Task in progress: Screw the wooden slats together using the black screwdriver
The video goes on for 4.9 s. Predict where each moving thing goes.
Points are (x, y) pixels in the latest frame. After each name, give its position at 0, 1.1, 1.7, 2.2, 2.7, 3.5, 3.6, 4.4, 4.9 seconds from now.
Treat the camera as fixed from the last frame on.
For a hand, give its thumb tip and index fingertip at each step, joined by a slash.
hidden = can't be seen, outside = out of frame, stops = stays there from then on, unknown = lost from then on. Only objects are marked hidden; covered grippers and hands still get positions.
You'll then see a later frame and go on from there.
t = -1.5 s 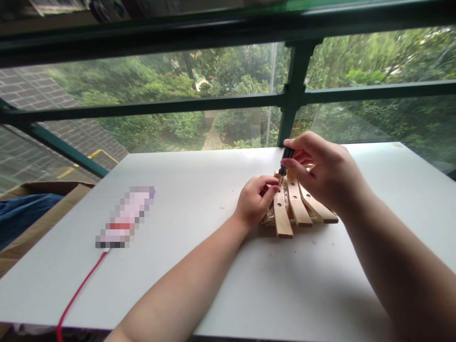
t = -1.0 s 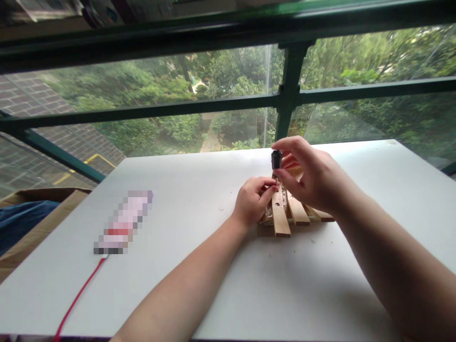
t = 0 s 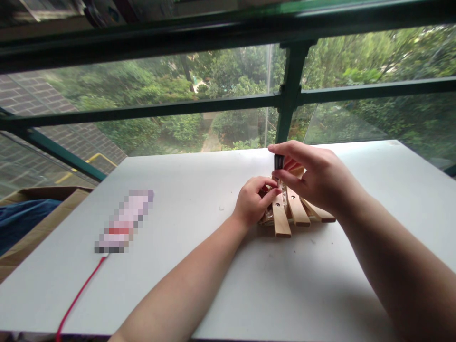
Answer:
right hand: (281, 174)/(271, 155) (284, 168)/(277, 158) (285, 174)/(272, 157) (280, 171)/(276, 156) (281, 171)/(281, 157) (283, 172)/(270, 156) (283, 173)/(273, 156) (282, 171)/(281, 157) (284, 172)/(281, 158)

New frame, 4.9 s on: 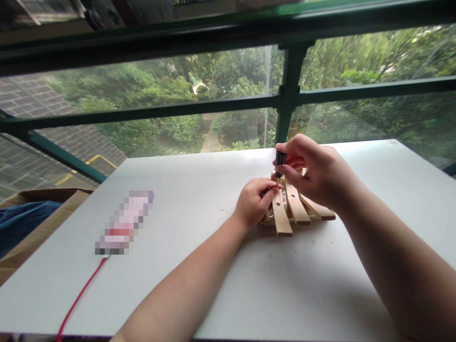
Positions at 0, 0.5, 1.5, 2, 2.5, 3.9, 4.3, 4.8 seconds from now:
right hand: (284, 171)/(281, 158) (284, 170)/(286, 159) (284, 172)/(271, 159) (282, 172)/(271, 161) (280, 178)/(273, 160) (282, 175)/(265, 149) (284, 171)/(268, 155) (284, 169)/(270, 154)

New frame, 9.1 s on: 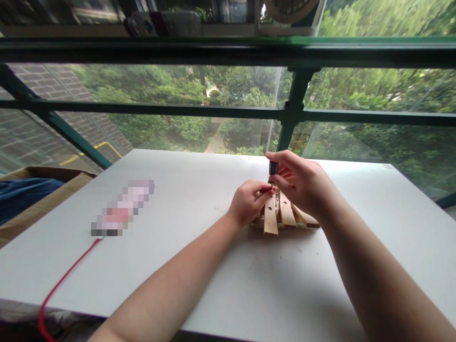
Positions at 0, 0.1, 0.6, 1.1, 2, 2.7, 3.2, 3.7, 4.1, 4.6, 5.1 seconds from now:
right hand: (277, 178)/(267, 160) (278, 178)/(267, 159) (278, 178)/(269, 157) (288, 173)/(270, 154) (281, 178)/(270, 152) (280, 177)/(272, 159) (274, 180)/(273, 167) (281, 176)/(271, 167) (280, 173)/(274, 167) (278, 175)/(276, 168) (283, 177)/(271, 164)

